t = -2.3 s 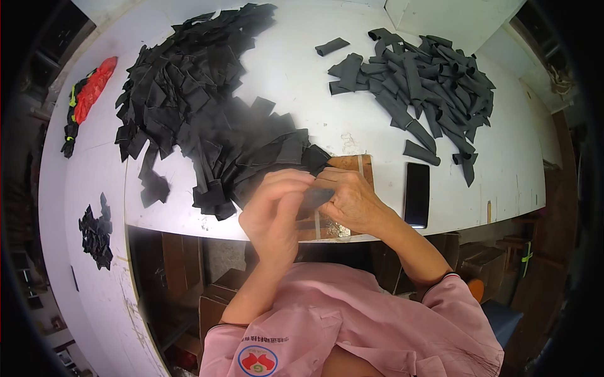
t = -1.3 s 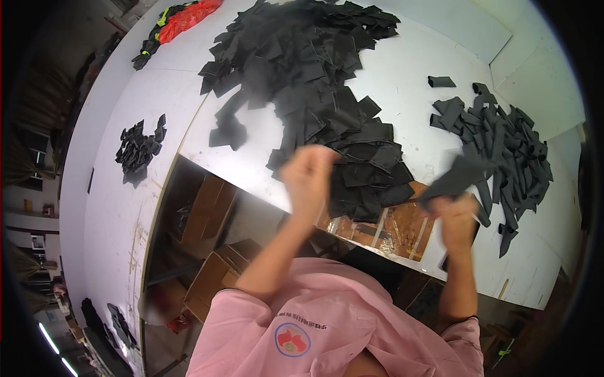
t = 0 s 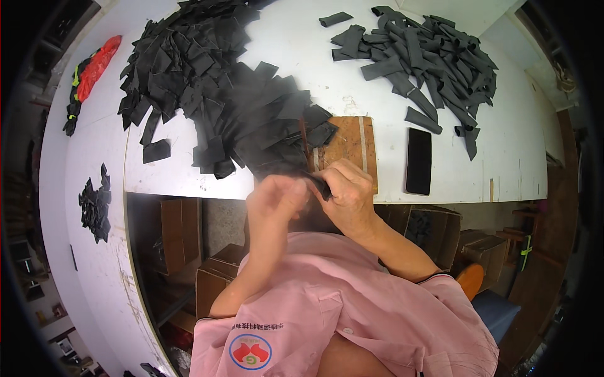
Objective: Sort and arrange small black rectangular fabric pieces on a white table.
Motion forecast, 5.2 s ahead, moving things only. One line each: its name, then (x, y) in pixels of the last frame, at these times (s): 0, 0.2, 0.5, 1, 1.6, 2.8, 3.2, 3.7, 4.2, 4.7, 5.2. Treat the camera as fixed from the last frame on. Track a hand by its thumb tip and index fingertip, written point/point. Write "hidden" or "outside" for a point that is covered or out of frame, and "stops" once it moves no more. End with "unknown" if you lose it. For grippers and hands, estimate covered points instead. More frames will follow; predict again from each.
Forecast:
black fabric sleeve: (315, 184) (310, 184) (312, 181) (312, 186) (309, 183) (308, 173) (289, 154) (307, 150) (302, 149) (320, 142) (292, 150)
left hand: (298, 183)/(298, 188) (301, 185)/(302, 188) (300, 188)/(301, 187) (301, 186)/(301, 185) (303, 187)/(302, 187) (311, 187)/(308, 173) (263, 124)/(278, 112) (291, 137)/(298, 118) (288, 132)/(291, 125) (319, 141)/(317, 135) (262, 125)/(274, 122)
right hand: (320, 184)/(322, 180) (330, 189)/(328, 183) (330, 189)/(330, 184) (328, 189)/(329, 187) (313, 190)/(312, 178) (320, 169)/(317, 171) (301, 113)/(308, 130) (301, 124)/(310, 137) (310, 134)/(313, 132) (308, 151)/(319, 149) (297, 152)/(319, 147)

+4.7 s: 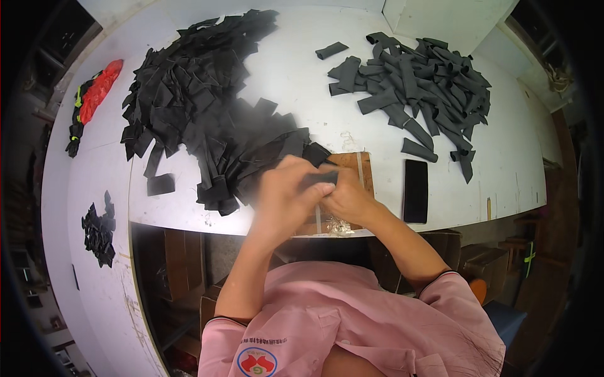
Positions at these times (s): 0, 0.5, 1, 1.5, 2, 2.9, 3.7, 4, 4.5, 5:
black fabric sleeve: (321, 178) (294, 187) (331, 145) (366, 105) stops
black fabric sleeve: (161, 184) (161, 184) (162, 185) (168, 170) (299, 222) (323, 217) (316, 213) (337, 245) (312, 209) (300, 190)
left hand: (321, 185)/(318, 179) (267, 175)/(279, 171) (161, 185)/(153, 185) (160, 187)/(158, 187) (277, 248)/(271, 242) (312, 227)/(309, 225) (299, 216)/(297, 202) (320, 252)/(328, 219) (297, 204)/(291, 194) (279, 186)/(293, 170)
right hand: (310, 194)/(320, 190) (300, 194)/(321, 188) (397, 87)/(371, 102) (301, 231)/(302, 240) (298, 221)/(293, 215) (333, 234)/(335, 219) (323, 220)/(323, 226) (334, 218)/(333, 226) (317, 196)/(323, 197) (309, 178)/(313, 186)

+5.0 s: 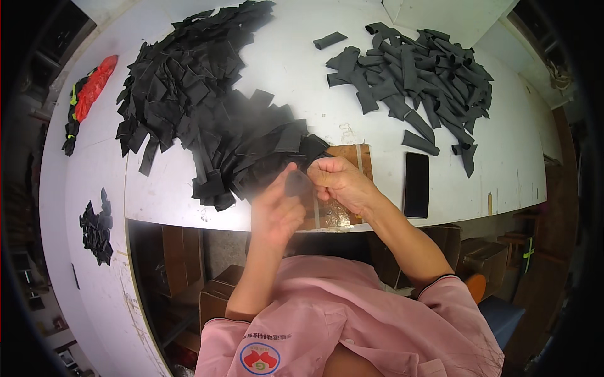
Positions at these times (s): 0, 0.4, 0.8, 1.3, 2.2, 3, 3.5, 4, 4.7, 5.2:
black fabric sleeve: (298, 185) (309, 180) (296, 179) (317, 172) (387, 71) hidden hidden hidden hidden hidden
black fabric sleeve: hidden hidden hidden hidden hidden (220, 194) (270, 211) (287, 237) (307, 219) (312, 217)
left hand: (276, 181)/(291, 164) (297, 178)/(296, 170) (311, 187)/(307, 172) (314, 176)/(313, 164) (213, 179)/(205, 170) (203, 189)/(204, 190) (271, 235)/(267, 234) (296, 262)/(296, 252) (271, 217)/(285, 226) (282, 224)/(285, 220)
right hand: (307, 172)/(311, 180) (314, 175)/(312, 166) (306, 187)/(318, 181) (305, 187)/(319, 184) (374, 99)/(349, 122) (269, 221)/(271, 229) (284, 195)/(269, 218) (290, 222)/(285, 219) (327, 224)/(326, 217) (331, 221)/(329, 216)

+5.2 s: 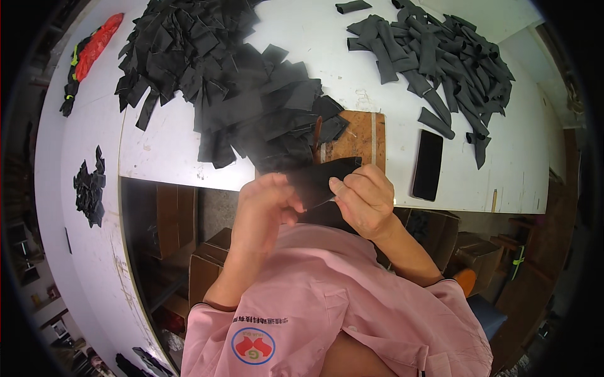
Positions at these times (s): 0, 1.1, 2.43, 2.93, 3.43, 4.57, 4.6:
black fabric sleeve: (319, 183) (305, 176) (301, 132) (311, 138) (310, 144) (319, 131) (317, 135)
left hand: (285, 187)/(289, 183) (295, 178)/(293, 163) (284, 124)/(301, 107) (284, 133)/(297, 115) (296, 128)/(283, 103) (326, 140)/(324, 133) (323, 140)/(323, 131)
right hand: (339, 189)/(339, 184) (316, 176)/(312, 180) (320, 116)/(320, 135) (312, 122)/(320, 139) (317, 123)/(320, 135) (314, 147)/(319, 137) (315, 148)/(320, 137)

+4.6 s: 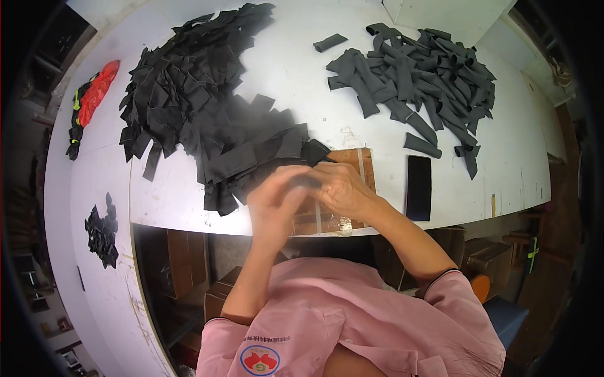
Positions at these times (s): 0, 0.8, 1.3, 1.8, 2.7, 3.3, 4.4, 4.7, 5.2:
black fabric sleeve: (304, 182) (307, 181) (281, 191) (288, 191) (294, 182) (320, 178) (289, 186) (295, 195) (292, 180)
left hand: (307, 188)/(308, 179) (311, 188)/(309, 179) (247, 189)/(253, 179) (269, 188)/(274, 178) (291, 179)/(293, 165) (323, 178)/(324, 171) (262, 168)/(264, 160) (284, 171)/(278, 153) (276, 164)/(278, 163)
right hand: (304, 193)/(309, 182) (301, 196)/(313, 191) (297, 199)/(316, 192) (303, 197)/(322, 190) (300, 193)/(315, 187) (311, 191)/(315, 182) (308, 183)/(315, 152) (295, 179)/(302, 168) (287, 163)/(297, 158)

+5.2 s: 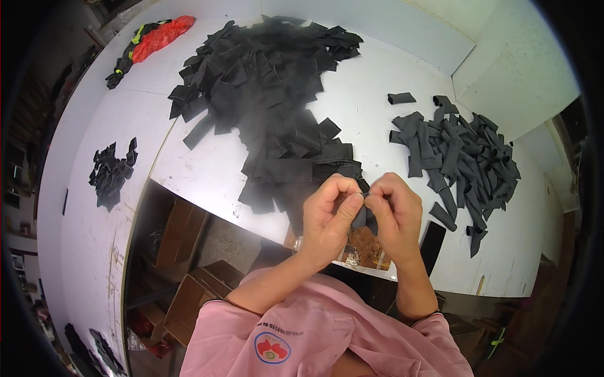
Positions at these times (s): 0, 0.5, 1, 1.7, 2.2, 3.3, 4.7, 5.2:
black fabric sleeve: (364, 213) (458, 239) (447, 265) hidden hidden hidden hidden hidden
black fabric sleeve: hidden (284, 128) (310, 157) (366, 251) (364, 252) (342, 245) (363, 240) (362, 238)
left hand: (358, 195)/(359, 195) (285, 139)/(289, 130) (303, 169)/(297, 169) (351, 251)/(348, 242) (351, 250)/(351, 253) (338, 242)/(341, 234) (351, 227)/(375, 202) (350, 221)/(363, 198)
right hand: (365, 198)/(374, 197) (475, 222)/(470, 224) (466, 252)/(462, 254) (370, 255)/(376, 252) (374, 259)/(376, 251) (356, 244)/(354, 249) (383, 216)/(374, 226) (363, 207)/(366, 219)

